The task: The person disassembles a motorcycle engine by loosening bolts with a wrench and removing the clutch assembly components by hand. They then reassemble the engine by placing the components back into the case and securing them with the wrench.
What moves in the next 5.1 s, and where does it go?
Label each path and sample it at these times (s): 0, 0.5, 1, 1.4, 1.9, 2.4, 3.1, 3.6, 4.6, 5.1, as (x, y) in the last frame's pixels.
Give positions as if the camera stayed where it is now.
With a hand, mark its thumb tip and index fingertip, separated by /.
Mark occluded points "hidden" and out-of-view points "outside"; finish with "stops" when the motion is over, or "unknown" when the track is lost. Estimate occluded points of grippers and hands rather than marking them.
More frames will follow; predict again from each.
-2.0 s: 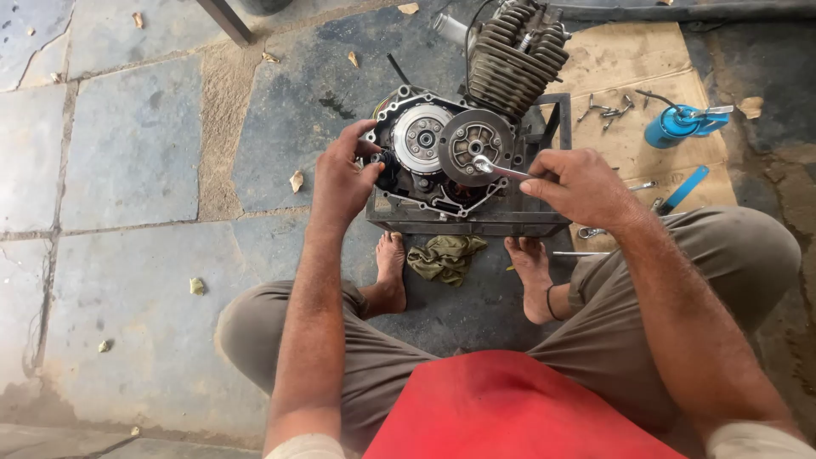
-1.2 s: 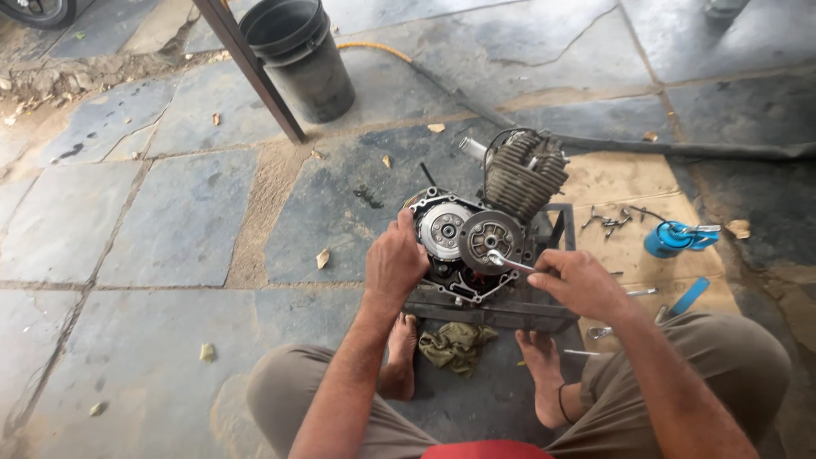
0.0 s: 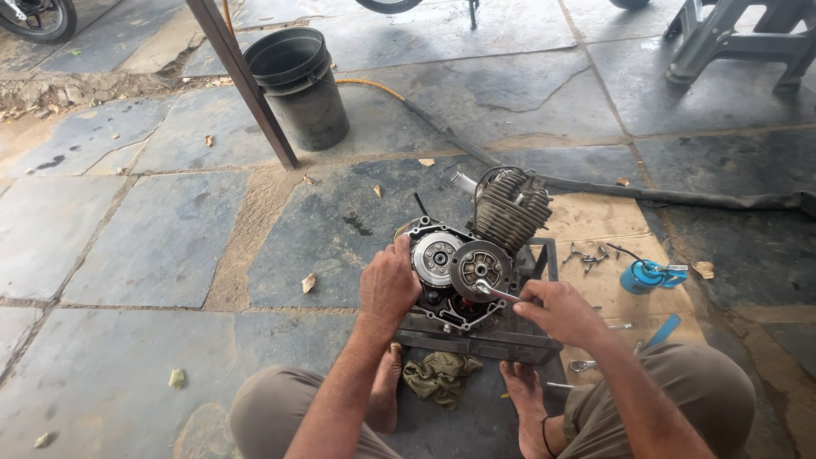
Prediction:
silver ring wrench: (510, 298) (511, 298) (508, 301) (507, 302) (508, 297) (512, 303) (516, 288) (532, 265) (533, 265) (515, 286)
left hand: (408, 267)/(403, 244) (406, 268)/(398, 248) (409, 266)/(397, 253) (404, 262)/(397, 257) (402, 274)/(392, 247) (385, 280)/(382, 262) (399, 272)/(389, 274) (403, 271)/(388, 268) (406, 272)/(391, 267) (463, 313)/(446, 251)
right hand: (517, 308)/(524, 304) (517, 308)/(524, 307) (514, 310)/(523, 309) (512, 310)/(522, 312) (517, 309)/(524, 303) (518, 315)/(527, 310) (519, 301)/(528, 293) (535, 278)/(540, 278) (536, 274)/(540, 275) (519, 290)/(519, 294)

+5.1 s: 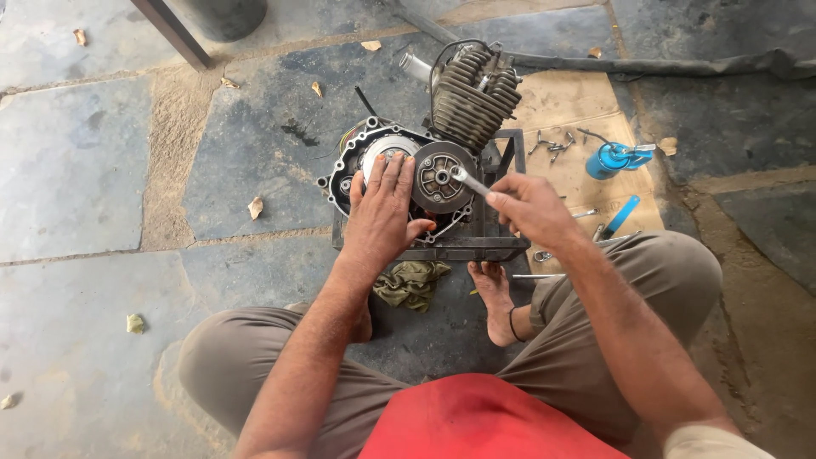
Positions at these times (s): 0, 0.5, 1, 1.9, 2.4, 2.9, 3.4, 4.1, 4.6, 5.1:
silver ring wrench: (487, 193) (487, 182) (484, 191) (503, 194) (489, 197) (484, 199) (486, 197) (489, 192) (487, 200) (493, 201)
left hand: (433, 228)/(408, 159) (442, 225)/(418, 159) (443, 224)/(421, 157) (429, 223)/(419, 162) (438, 226)/(419, 162) (457, 230)/(423, 152) (462, 215)/(446, 141) (461, 215)/(449, 143) (467, 213)/(455, 144) (465, 217)/(459, 149)
right hand: (492, 197)/(491, 201) (491, 187)/(486, 189) (484, 203)/(487, 198) (502, 192)/(497, 175) (492, 198)/(487, 202) (483, 202)/(480, 208) (479, 198)/(489, 207) (483, 193)/(496, 202) (484, 197)/(492, 210) (508, 217)/(508, 208)

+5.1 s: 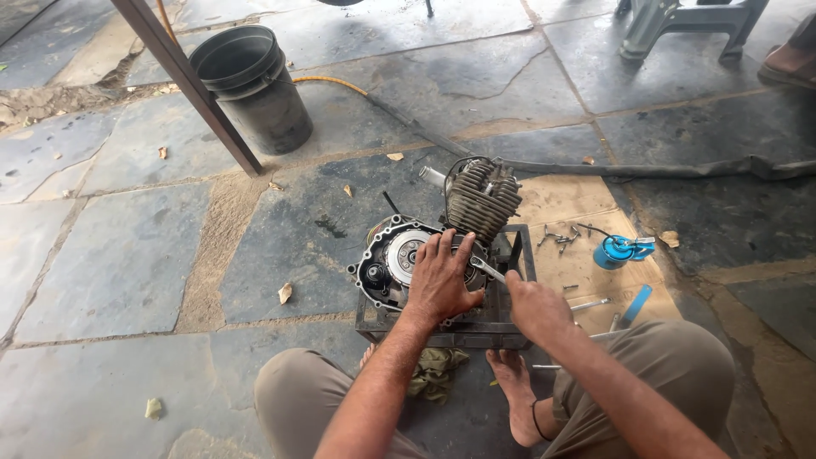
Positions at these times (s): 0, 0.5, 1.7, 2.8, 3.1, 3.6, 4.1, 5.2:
silver ring wrench: (504, 279) (514, 258) (517, 287) (486, 285) (486, 280) (487, 289) (482, 296) (501, 247)
left hand: (477, 293)/(469, 233) (480, 293)/(478, 240) (479, 293)/(481, 247) (465, 308)/(436, 233) (453, 300)/(443, 246) (463, 298)/(443, 246) (486, 297)/(455, 232) (468, 296)/(457, 233)
right hand: (518, 293)/(518, 285) (523, 260)/(515, 247) (525, 296)/(526, 313) (493, 287)/(488, 305) (489, 282)/(489, 298) (483, 305)/(494, 298) (493, 314)/(498, 304) (516, 246)/(517, 241)

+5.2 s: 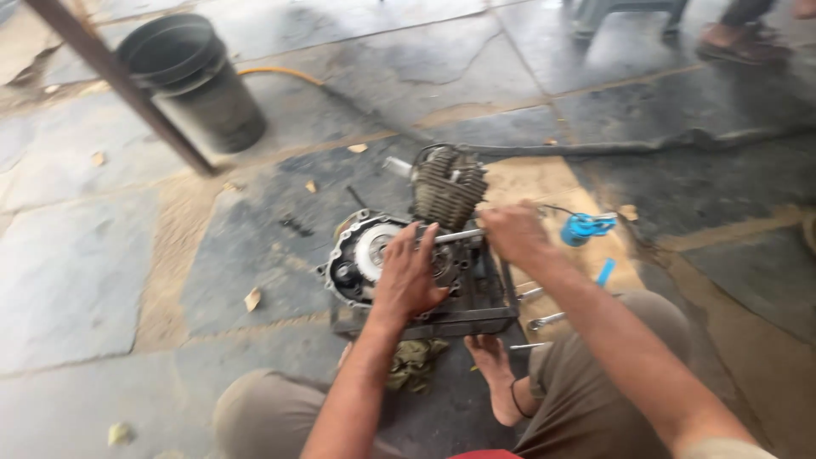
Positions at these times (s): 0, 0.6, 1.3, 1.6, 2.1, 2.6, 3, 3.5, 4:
silver ring wrench: (474, 233) (467, 276) (448, 286) (475, 284) (447, 323) (449, 319) (460, 310) (474, 287) (456, 310)
left hand: (445, 285)/(429, 223) (451, 280)/(431, 220) (438, 274)/(430, 222) (432, 297)/(401, 222) (446, 301)/(413, 223) (442, 297)/(415, 217) (434, 288)/(429, 215) (436, 289)/(433, 221) (441, 285)/(430, 219)
right hand: (488, 231)/(490, 225) (471, 281)/(469, 299) (455, 290)/(454, 315) (485, 292)/(486, 320) (452, 327)/(449, 354) (453, 323)/(451, 349) (461, 316)/(469, 343) (474, 295)/(494, 312) (456, 314)/(466, 342)

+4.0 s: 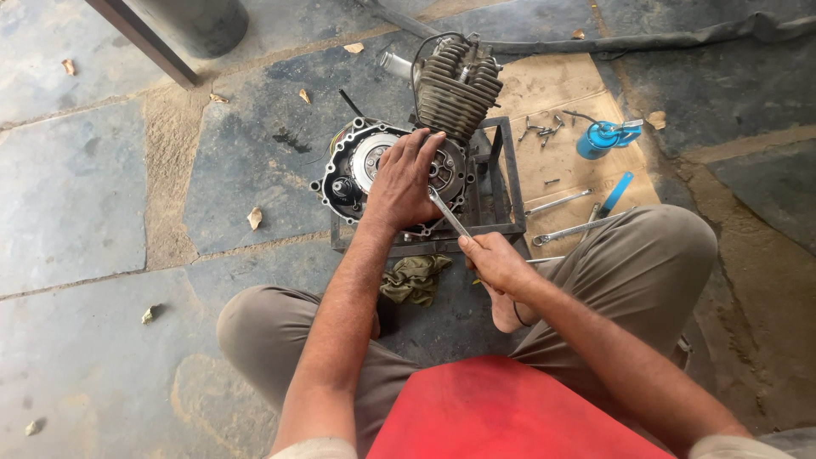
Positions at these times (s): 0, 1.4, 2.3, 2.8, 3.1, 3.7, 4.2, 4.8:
silver ring wrench: (463, 232) (460, 240) (482, 233) (489, 195) (479, 200) (487, 168) (473, 182) (490, 173)
round dark gray clutch rotor: (432, 171) (448, 177) (446, 173) (433, 176) (434, 172) (426, 166) (423, 164) (426, 170)
left hand: (448, 206)/(438, 131) (463, 213)/(452, 147) (455, 220)/(443, 141) (436, 257)/(420, 179) (440, 261)/(419, 182) (418, 224)/(395, 187) (418, 220)/(397, 197) (426, 219)/(402, 195)
right hand: (462, 236)/(471, 265) (459, 247)/(462, 272) (480, 245)/(485, 263) (487, 203)/(496, 198) (477, 208)/(488, 206) (490, 190)/(500, 186) (481, 195)/(487, 190) (496, 188)/(496, 178)

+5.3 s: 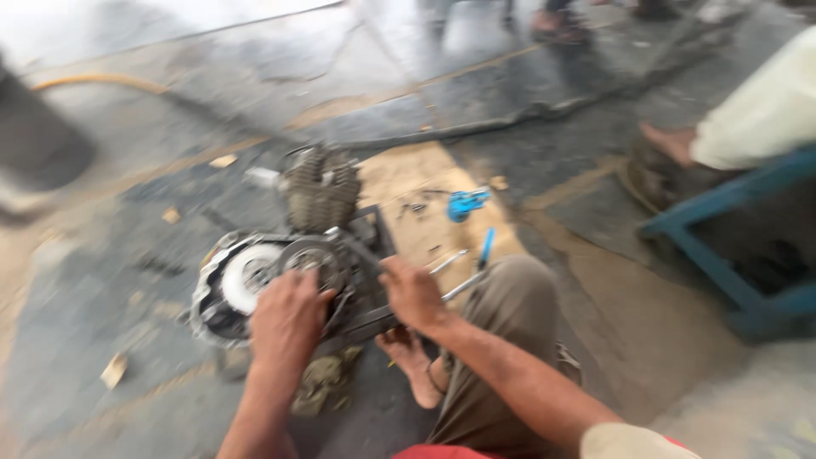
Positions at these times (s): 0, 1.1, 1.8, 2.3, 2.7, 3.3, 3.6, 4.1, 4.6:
silver ring wrench: (371, 259) (378, 276) (375, 278) (374, 277) (377, 273) (373, 291) (371, 294) (365, 302) (368, 301)
left hand: (333, 295)/(310, 276) (327, 274)/(312, 275) (303, 281)/(296, 262) (299, 268)/(298, 264) (312, 291)/(278, 254) (340, 308)/(288, 251) (343, 301)/(289, 239) (347, 295)/(306, 232) (350, 288)/(314, 240)
right hand: (383, 277)/(383, 263) (383, 289)/(384, 284) (378, 291)/(384, 288) (379, 290)/(384, 290) (382, 279)/(384, 286) (376, 290)/(369, 302) (369, 293)/(367, 307) (361, 299)/(358, 316) (367, 297)/(362, 315)

